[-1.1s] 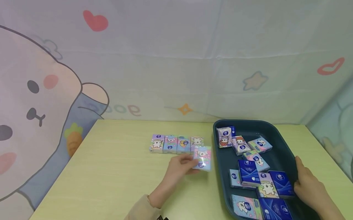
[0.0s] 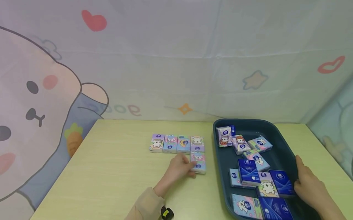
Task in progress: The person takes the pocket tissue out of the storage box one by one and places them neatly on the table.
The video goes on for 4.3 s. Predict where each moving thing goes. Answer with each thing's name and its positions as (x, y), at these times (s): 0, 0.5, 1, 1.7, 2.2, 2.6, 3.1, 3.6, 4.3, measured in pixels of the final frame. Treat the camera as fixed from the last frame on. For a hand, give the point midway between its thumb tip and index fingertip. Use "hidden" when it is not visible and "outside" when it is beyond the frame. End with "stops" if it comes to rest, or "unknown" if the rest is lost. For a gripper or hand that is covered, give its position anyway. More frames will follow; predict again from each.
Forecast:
dark blue tissue pack: (249, 172) (249, 172) (249, 172) (249, 172) (249, 172) (249, 172) (249, 172) (249, 172) (240, 162)
left hand: (191, 160) (192, 161) (191, 161) (196, 149) (228, 153) (241, 166) (242, 167) (241, 167) (232, 157)

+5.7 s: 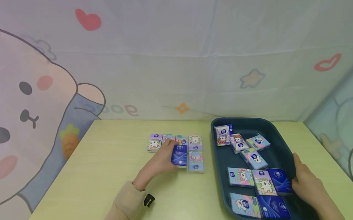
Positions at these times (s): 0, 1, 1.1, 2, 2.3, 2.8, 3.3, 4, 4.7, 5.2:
pink and blue cartoon tissue pack: (240, 177) (240, 177) (240, 177) (240, 177) (240, 177) (240, 177) (240, 177) (244, 182) (244, 177) (229, 162)
left hand: (177, 152) (177, 156) (177, 156) (180, 154) (192, 150) (221, 154) (235, 169) (240, 176) (238, 173) (225, 158)

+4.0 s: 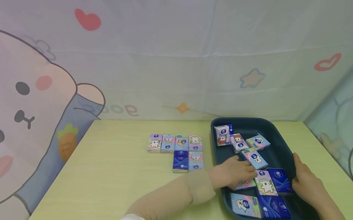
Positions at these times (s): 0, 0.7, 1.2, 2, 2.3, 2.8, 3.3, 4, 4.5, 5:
pink and blue cartoon tissue pack: (244, 183) (244, 177) (230, 162) (189, 153) (177, 155) (166, 158) stops
left hand: (240, 176) (239, 173) (225, 158) (188, 150) (177, 151) (167, 154) (166, 156) (167, 157) (169, 157) (203, 163)

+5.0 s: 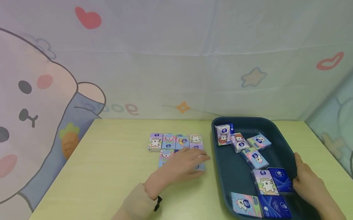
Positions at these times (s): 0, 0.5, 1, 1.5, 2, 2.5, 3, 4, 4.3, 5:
light blue cartoon tissue pack: (246, 205) (246, 205) (248, 207) (250, 209) (251, 202) (236, 179) (203, 164) (155, 157) stops
left hand: (204, 162) (237, 189) (243, 195) (249, 202) (247, 196) (232, 173) (203, 160) (157, 151) (155, 152) (154, 154)

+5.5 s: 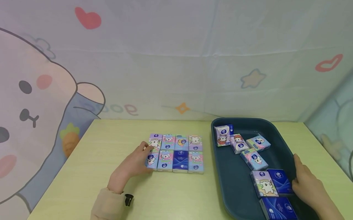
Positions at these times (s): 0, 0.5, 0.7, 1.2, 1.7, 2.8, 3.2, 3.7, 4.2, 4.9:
left hand: (154, 155) (154, 155) (154, 155) (161, 152) (193, 156) (244, 177) (255, 178) (256, 182) (256, 186) (252, 185)

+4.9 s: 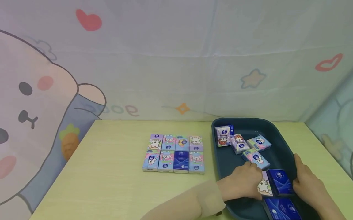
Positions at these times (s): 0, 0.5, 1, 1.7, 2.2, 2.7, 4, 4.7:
lilac tissue pack with white cartoon animal: (264, 184) (247, 168) (228, 168) (203, 173) (199, 180) (198, 184) stops
left hand: (253, 185) (238, 166) (220, 164) (199, 169) (194, 175) (193, 178) (199, 162) (211, 133)

